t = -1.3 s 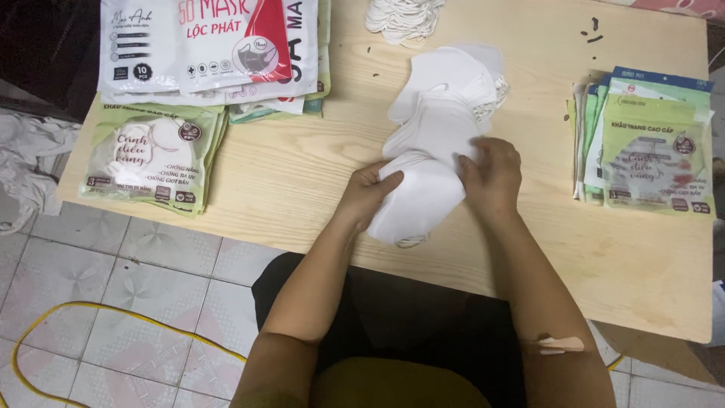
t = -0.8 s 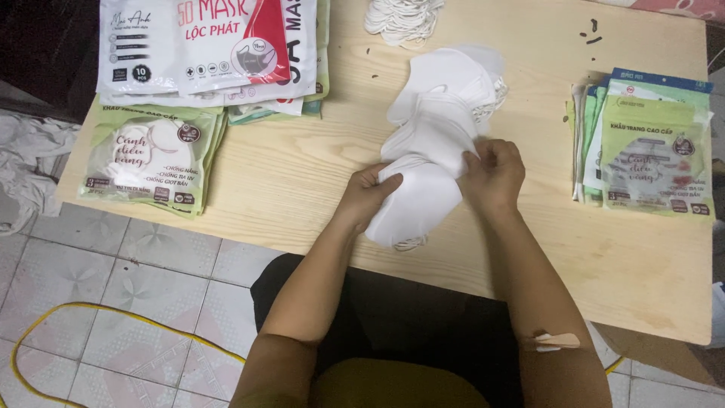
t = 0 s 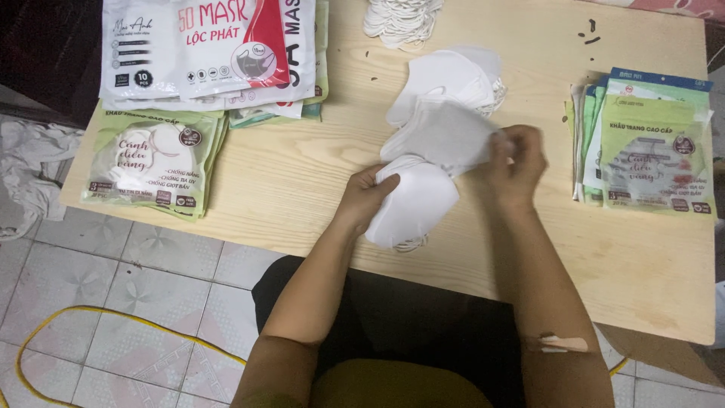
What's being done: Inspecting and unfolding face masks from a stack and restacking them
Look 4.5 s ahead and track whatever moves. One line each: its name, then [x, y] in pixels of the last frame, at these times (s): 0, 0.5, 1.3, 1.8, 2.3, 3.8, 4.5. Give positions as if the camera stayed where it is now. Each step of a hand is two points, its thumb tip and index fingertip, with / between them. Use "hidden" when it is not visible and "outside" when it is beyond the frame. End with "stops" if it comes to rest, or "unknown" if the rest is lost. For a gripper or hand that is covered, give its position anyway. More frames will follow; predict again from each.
bunch of white face masks: [412, 204] [414, 204] [415, 204] [413, 204] [413, 204] [414, 195] [436, 206]
white folded face mask: [446, 136] [423, 188] hidden hidden hidden hidden hidden
left hand: [400, 173]/[402, 168] [395, 166]/[397, 163] [402, 173]/[403, 166] [402, 173]/[401, 167] [401, 173]/[401, 166] [376, 171]/[382, 177] [372, 165]/[396, 168]
right hand: [504, 137]/[509, 136] [457, 168]/[463, 165] [461, 163]/[477, 147] [465, 153]/[480, 153] [471, 149]/[476, 152] [417, 226]/[430, 192] [438, 201]/[443, 185]

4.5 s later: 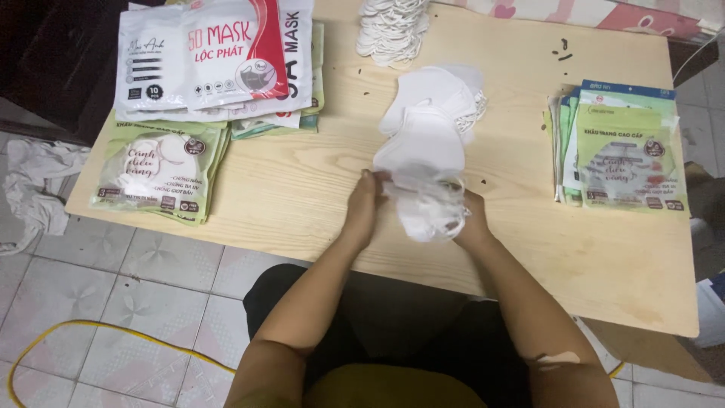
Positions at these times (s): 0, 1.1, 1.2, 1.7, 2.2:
bunch of white face masks: [424, 204] [426, 159] [413, 161] [397, 201] [397, 202]
left hand: [363, 167]/[386, 171] [392, 170]/[374, 143] [385, 170]/[367, 139] [376, 157]/[392, 160] [378, 161]/[397, 164]
right hand: [426, 200]/[430, 185] [447, 174]/[460, 158] [421, 183]/[433, 165] [414, 207]/[406, 186] [414, 208]/[408, 186]

